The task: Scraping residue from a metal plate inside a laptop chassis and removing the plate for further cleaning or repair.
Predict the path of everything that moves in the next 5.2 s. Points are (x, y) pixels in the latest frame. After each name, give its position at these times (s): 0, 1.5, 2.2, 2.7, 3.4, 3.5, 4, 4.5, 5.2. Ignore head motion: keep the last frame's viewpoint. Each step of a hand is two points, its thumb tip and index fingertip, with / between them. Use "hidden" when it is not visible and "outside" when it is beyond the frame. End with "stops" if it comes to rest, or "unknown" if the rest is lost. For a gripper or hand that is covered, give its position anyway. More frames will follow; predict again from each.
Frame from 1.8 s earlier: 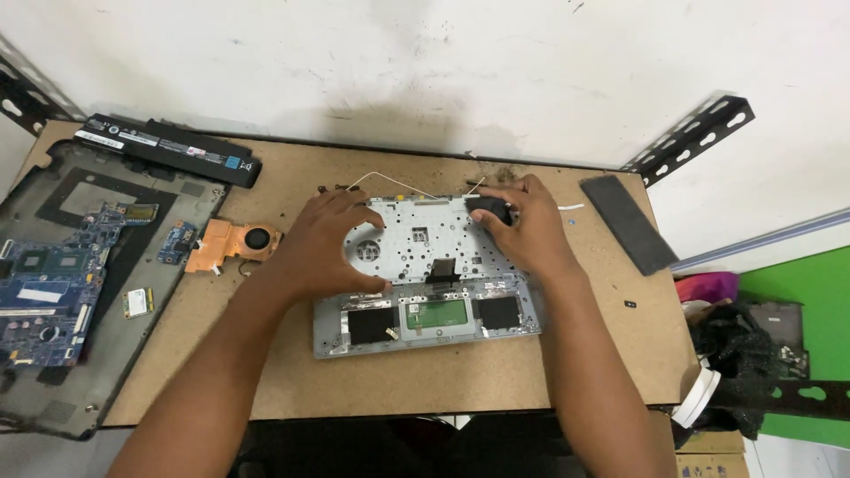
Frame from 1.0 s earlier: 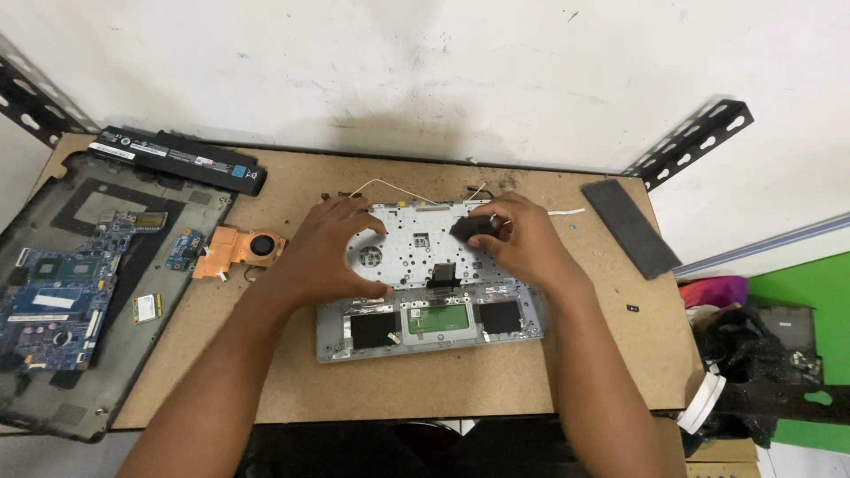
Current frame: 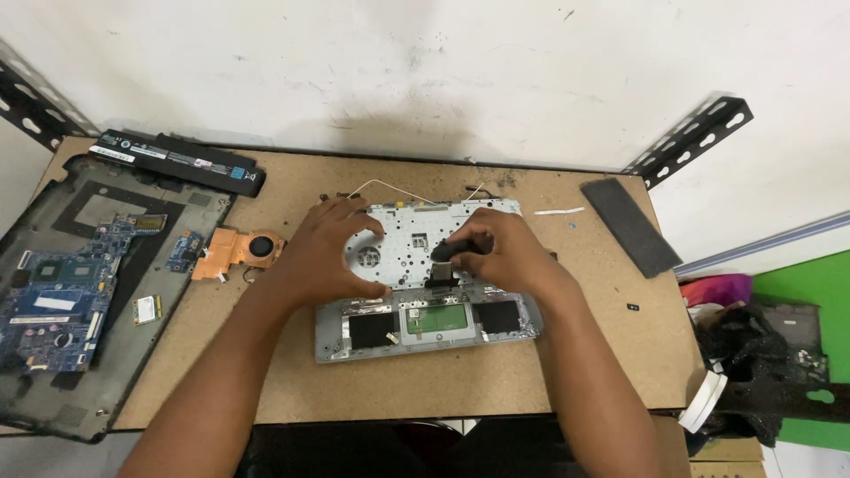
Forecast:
small black scrubbing cloth: (456, 248) (467, 233) (466, 249) (500, 226) (522, 232) (523, 248) (532, 257) (504, 201) (402, 244)
left hand: (385, 292)/(383, 237) (385, 292)/(382, 240) (385, 293)/(380, 239) (385, 293)/(379, 238) (384, 299)/(380, 237) (386, 297)/(379, 235) (388, 292)/(378, 231) (386, 297)/(377, 234) (406, 252)/(414, 225)
right hand: (457, 266)/(451, 246) (460, 245)/(456, 225) (464, 267)/(465, 251) (494, 235)/(497, 226) (514, 241)/(521, 227) (515, 255)/(520, 240) (523, 265)/(528, 245) (492, 204)/(504, 191) (423, 250)/(408, 202)

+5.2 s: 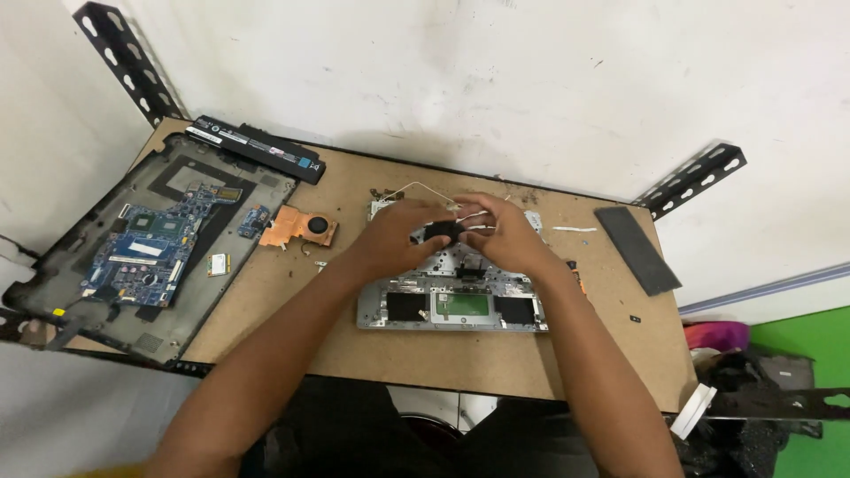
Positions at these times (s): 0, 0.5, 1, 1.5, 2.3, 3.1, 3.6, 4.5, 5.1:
small black scrubbing cloth: (444, 232) (455, 230) (426, 247) (407, 260) (400, 253) (436, 220) (449, 214) (467, 220) (401, 225)
left hand: (449, 237)/(456, 217) (448, 241)/(445, 241) (432, 250)/(436, 242) (417, 266)/(422, 257) (410, 255)/(412, 241) (446, 227)/(446, 216) (455, 219)/(455, 214) (475, 226)/(477, 221) (408, 231)/(408, 227)
right hand: (460, 240)/(452, 198) (522, 234)/(529, 222) (521, 236)/(530, 227) stops

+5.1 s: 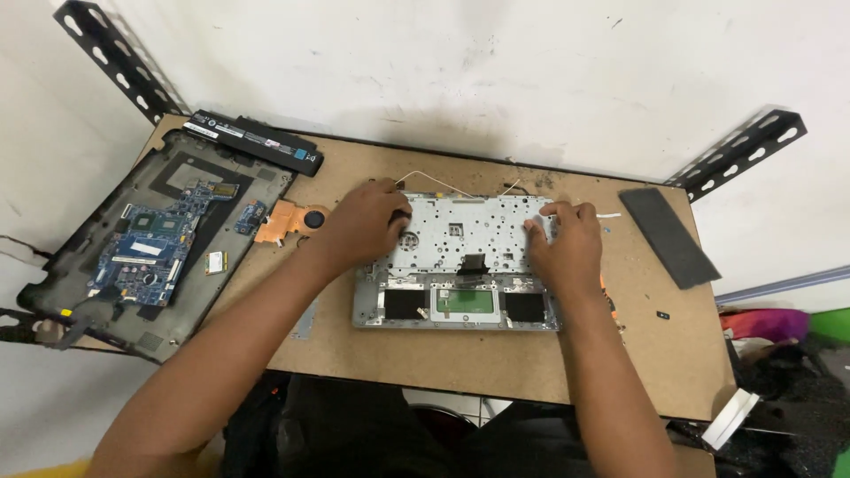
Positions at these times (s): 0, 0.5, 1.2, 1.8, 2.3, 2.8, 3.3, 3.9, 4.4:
small black scrubbing cloth: (398, 216) (409, 243) (448, 233) hidden hidden (441, 240) (454, 237) (465, 219) (474, 209)
left hand: (405, 223)/(406, 218) (420, 244)/(424, 234) (453, 235)/(457, 229) (423, 214)/(427, 208) (410, 232)/(412, 225) (441, 245)/(444, 237) (450, 250)/(456, 244) (469, 225)/(471, 216) (475, 219)/(480, 210)

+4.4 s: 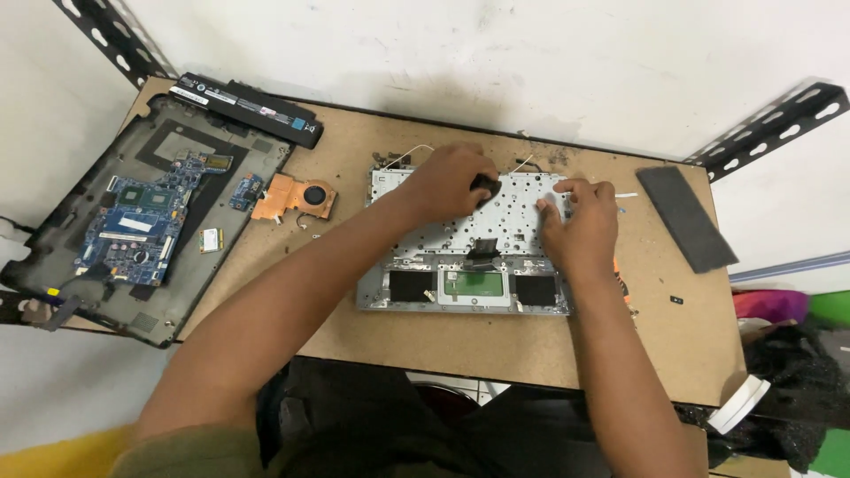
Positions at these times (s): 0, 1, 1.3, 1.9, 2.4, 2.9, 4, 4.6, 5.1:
small black scrubbing cloth: (485, 186) (438, 227) (439, 222) (449, 220) (425, 189) (399, 198) (443, 222) (463, 228) (498, 223)
left hand: (485, 197)/(491, 187) (440, 237)/(445, 221) (444, 226)/(444, 215) (452, 227)/(452, 215) (429, 195)/(425, 183) (407, 201)/(405, 189) (444, 231)/(442, 216) (463, 235)/(470, 225) (489, 227)/(505, 218)

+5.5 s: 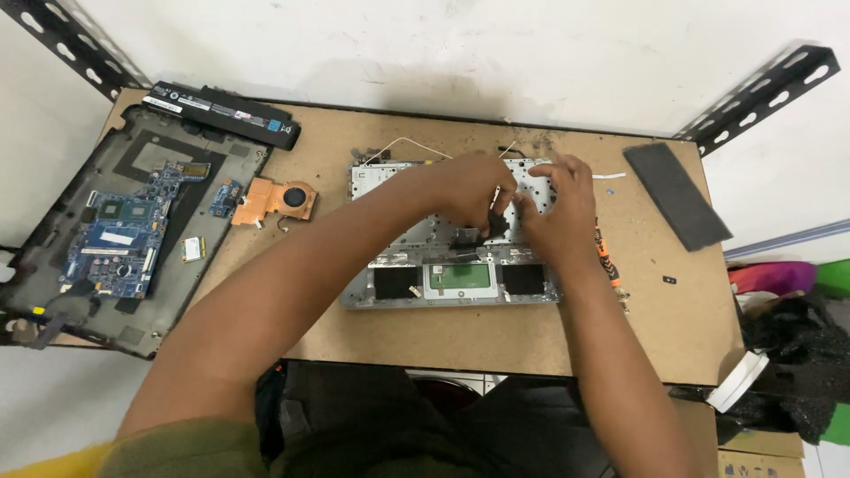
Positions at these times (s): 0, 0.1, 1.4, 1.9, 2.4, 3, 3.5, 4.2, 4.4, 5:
perforated silver metal plate: (449, 212) (449, 212) (449, 212) (449, 212) (449, 212) (449, 212) (452, 206) (452, 201) (450, 195) (446, 169)
small black scrubbing cloth: (495, 222) (500, 213) (510, 197) (515, 201) (531, 169) (617, 171) (610, 207) (610, 212) (614, 208) (619, 196)
left hand: (483, 236)/(493, 213) (494, 226)/(498, 203) (513, 201)/(504, 195) (510, 203)/(508, 198) (526, 169)/(524, 164) (416, 253)/(428, 184) (410, 256)/(424, 171) (412, 255)/(414, 178) (409, 252)/(408, 174) (398, 234)/(371, 173)
right hand: (519, 197)/(533, 175) (519, 198)/(534, 175) (531, 201)/(531, 172) (557, 181)/(563, 165) (543, 188)/(570, 150) (609, 182)/(615, 149) (610, 210)/(602, 185) (615, 217)/(605, 186) (621, 211)/(611, 188) (617, 189)/(616, 170)

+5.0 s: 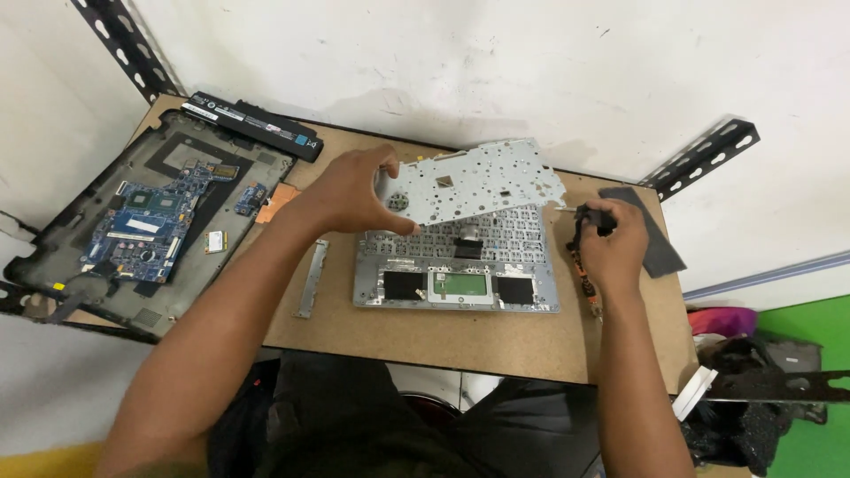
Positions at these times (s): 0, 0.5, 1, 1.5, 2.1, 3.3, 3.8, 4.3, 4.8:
perforated silver metal plate: (458, 185) (500, 189) (511, 166) (537, 171) (516, 240) (468, 297) (465, 296) stops
left hand: (415, 235)/(393, 184) (472, 262)/(424, 213) (475, 277)/(421, 217) (378, 228)/(359, 212) (366, 229)/(363, 222) (369, 266)/(377, 241) (376, 264)/(372, 246) (342, 243)/(357, 240) (356, 260)/(367, 252)
right hand: (594, 217)/(593, 201) (510, 250)/(507, 219) (481, 237)/(476, 222) (556, 227)/(553, 188) (554, 262)/(532, 233) (501, 276)/(483, 275) (491, 275)/(489, 275) (493, 278)/(487, 274) (487, 277)/(479, 258)

